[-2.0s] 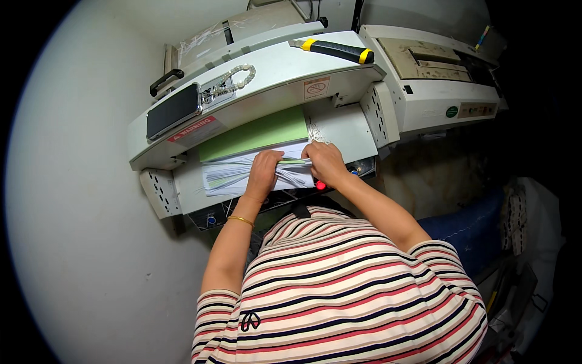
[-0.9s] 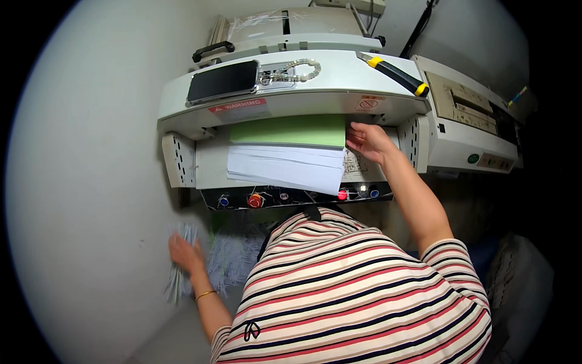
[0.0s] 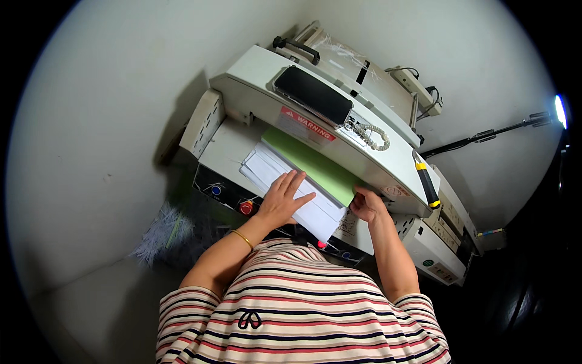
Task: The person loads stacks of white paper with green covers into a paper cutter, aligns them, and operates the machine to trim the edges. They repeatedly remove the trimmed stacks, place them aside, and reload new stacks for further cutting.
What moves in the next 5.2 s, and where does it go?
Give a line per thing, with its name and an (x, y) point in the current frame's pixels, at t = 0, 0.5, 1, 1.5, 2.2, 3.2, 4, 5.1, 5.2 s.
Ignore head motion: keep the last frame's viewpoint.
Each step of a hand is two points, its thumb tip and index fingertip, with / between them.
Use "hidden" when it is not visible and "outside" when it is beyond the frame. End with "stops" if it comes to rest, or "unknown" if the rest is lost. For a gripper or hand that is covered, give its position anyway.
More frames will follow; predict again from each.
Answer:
green-covered paper stack: (309, 167) (306, 164) (304, 163) (311, 166) (331, 184) (335, 139) (333, 139) (327, 135) (328, 135)
loose white paper sheets: (293, 191) (293, 193) (292, 193) (288, 192) (293, 187) (312, 193) (315, 196) (320, 198) (322, 201)
left hand: (295, 220)/(315, 194) (296, 219)/(314, 193) (293, 219)/(315, 193) (293, 216)/(311, 200) (305, 211)/(307, 200) (290, 208)/(300, 180) (285, 171)/(282, 149) (302, 187)/(303, 171) (308, 192)/(308, 177)
right hand: (355, 186)/(356, 186) (356, 185)/(352, 182) (351, 177)/(346, 177) (342, 191)/(338, 187) (314, 190)/(312, 187) (328, 196)/(352, 186) (334, 197)/(351, 187) (421, 140)/(417, 141) (416, 131)/(409, 137)

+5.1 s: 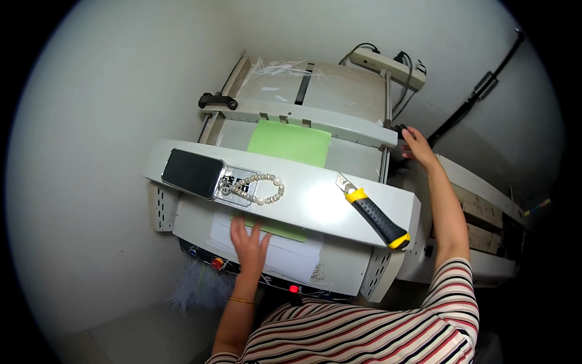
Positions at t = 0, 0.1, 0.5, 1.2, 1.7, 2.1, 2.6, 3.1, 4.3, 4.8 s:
green-covered paper stack: (282, 173) (282, 173) (281, 170) (281, 169) (286, 165) (278, 211) (288, 197) (293, 184) (298, 174) (298, 170)
loose white paper sheets: (270, 249) (273, 252) (271, 252) (271, 252) (271, 252) (271, 252) (275, 229) (279, 209) (283, 197) (285, 194)
left hand: (266, 235)/(259, 222) (274, 239)/(266, 226) (272, 247)/(267, 227) (271, 245)/(264, 229) (278, 235)/(270, 221) (254, 223)/(249, 209) (260, 206)/(259, 197) (265, 198)/(258, 189) (288, 208)/(280, 187) (290, 206)/(282, 186)
right hand: (405, 129)/(406, 131) (398, 119)/(396, 128) (401, 122)/(396, 129) (400, 137)/(401, 131) (424, 140)/(431, 131) (305, 258)/(315, 242) (323, 215)/(333, 203) (328, 196)/(342, 189) (336, 192)/(346, 188) (339, 188)/(348, 186)

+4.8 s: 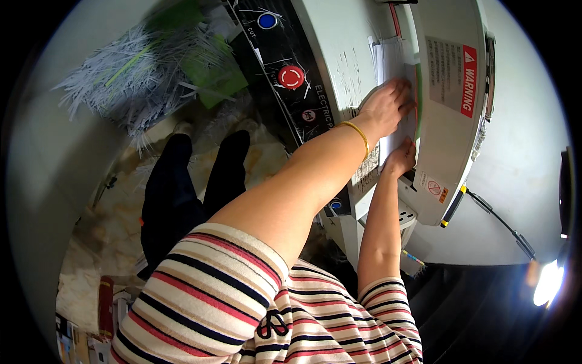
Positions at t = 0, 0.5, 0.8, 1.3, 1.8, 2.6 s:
green-covered paper stack: (416, 102) (417, 103) (417, 103) (416, 103) (429, 97) (448, 90)
loose white paper sheets: (394, 98) (392, 98) (392, 97) (392, 96) (388, 107) (384, 106)
left hand: (397, 115)/(411, 99) (397, 114)/(411, 99) (398, 114)/(411, 99) (397, 115)/(412, 99) (394, 117)/(405, 102) (381, 114)/(394, 96)
right hand: (408, 138)/(404, 139) (409, 138)/(405, 139) (409, 138)/(405, 139) (409, 138)/(404, 139) (403, 141)/(404, 138) (432, 171)/(447, 164)

